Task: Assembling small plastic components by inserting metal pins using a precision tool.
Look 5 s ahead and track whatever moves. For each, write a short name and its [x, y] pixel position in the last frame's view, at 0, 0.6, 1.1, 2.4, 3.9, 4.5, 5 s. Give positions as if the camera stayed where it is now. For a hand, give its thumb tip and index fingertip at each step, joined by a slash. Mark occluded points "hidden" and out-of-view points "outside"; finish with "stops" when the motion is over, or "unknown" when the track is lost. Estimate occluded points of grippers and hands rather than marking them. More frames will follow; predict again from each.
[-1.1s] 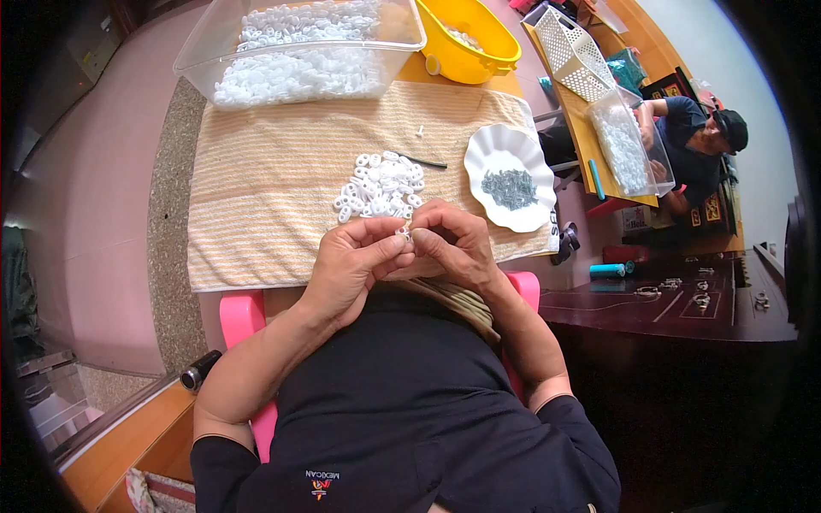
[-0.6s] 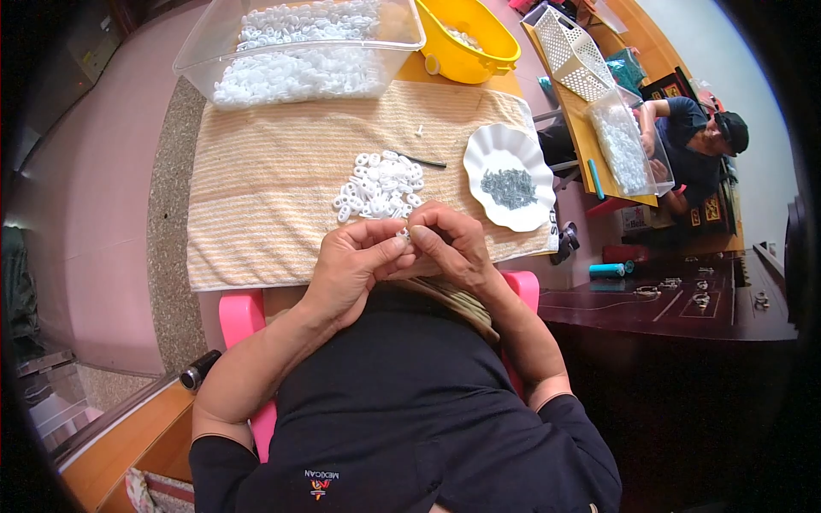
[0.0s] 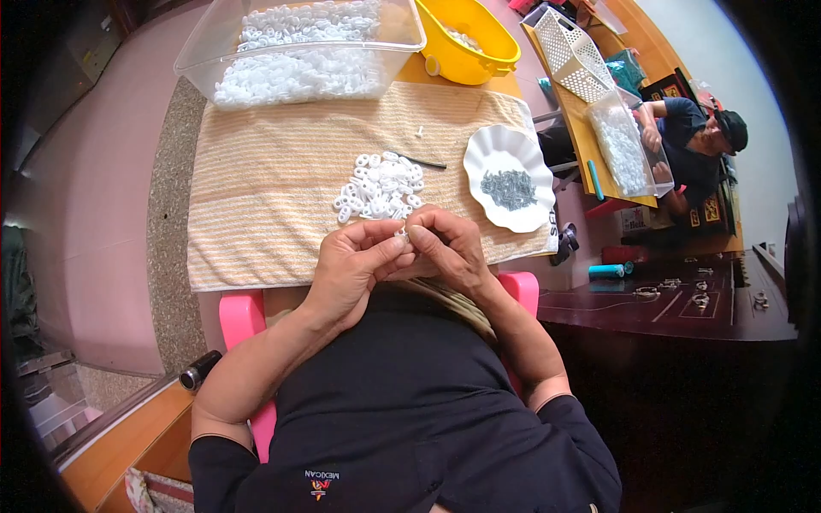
white plastic ring piece: [402, 236] [404, 240] [406, 239] [390, 225] stops
left hand: [400, 240]/[403, 226] [403, 245]/[406, 231] [405, 246]/[410, 232] [387, 229]/[389, 215] stops
right hand: [412, 231]/[409, 234] [414, 236]/[411, 246] [416, 234]/[414, 247] [430, 207]/[428, 205] [426, 213]/[420, 193] stops

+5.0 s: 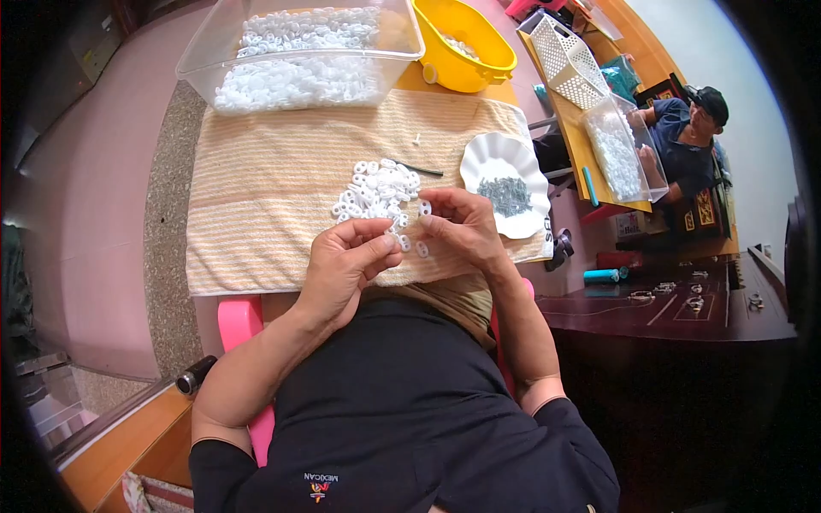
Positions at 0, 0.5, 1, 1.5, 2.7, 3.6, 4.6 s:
white plastic ring piece: [391, 232] [393, 234] [393, 235] [392, 234] [397, 236] [401, 241] [408, 242]
white plastic ring piece: [425, 209] [426, 210] [424, 214] [422, 214] [411, 231] [410, 239] [414, 240]
right hand: [424, 220]/[419, 196] [425, 219]/[420, 197] [428, 212]/[422, 209] [423, 224]/[416, 203] [415, 241]/[404, 219] [413, 251]/[401, 229] [419, 255]/[404, 230]

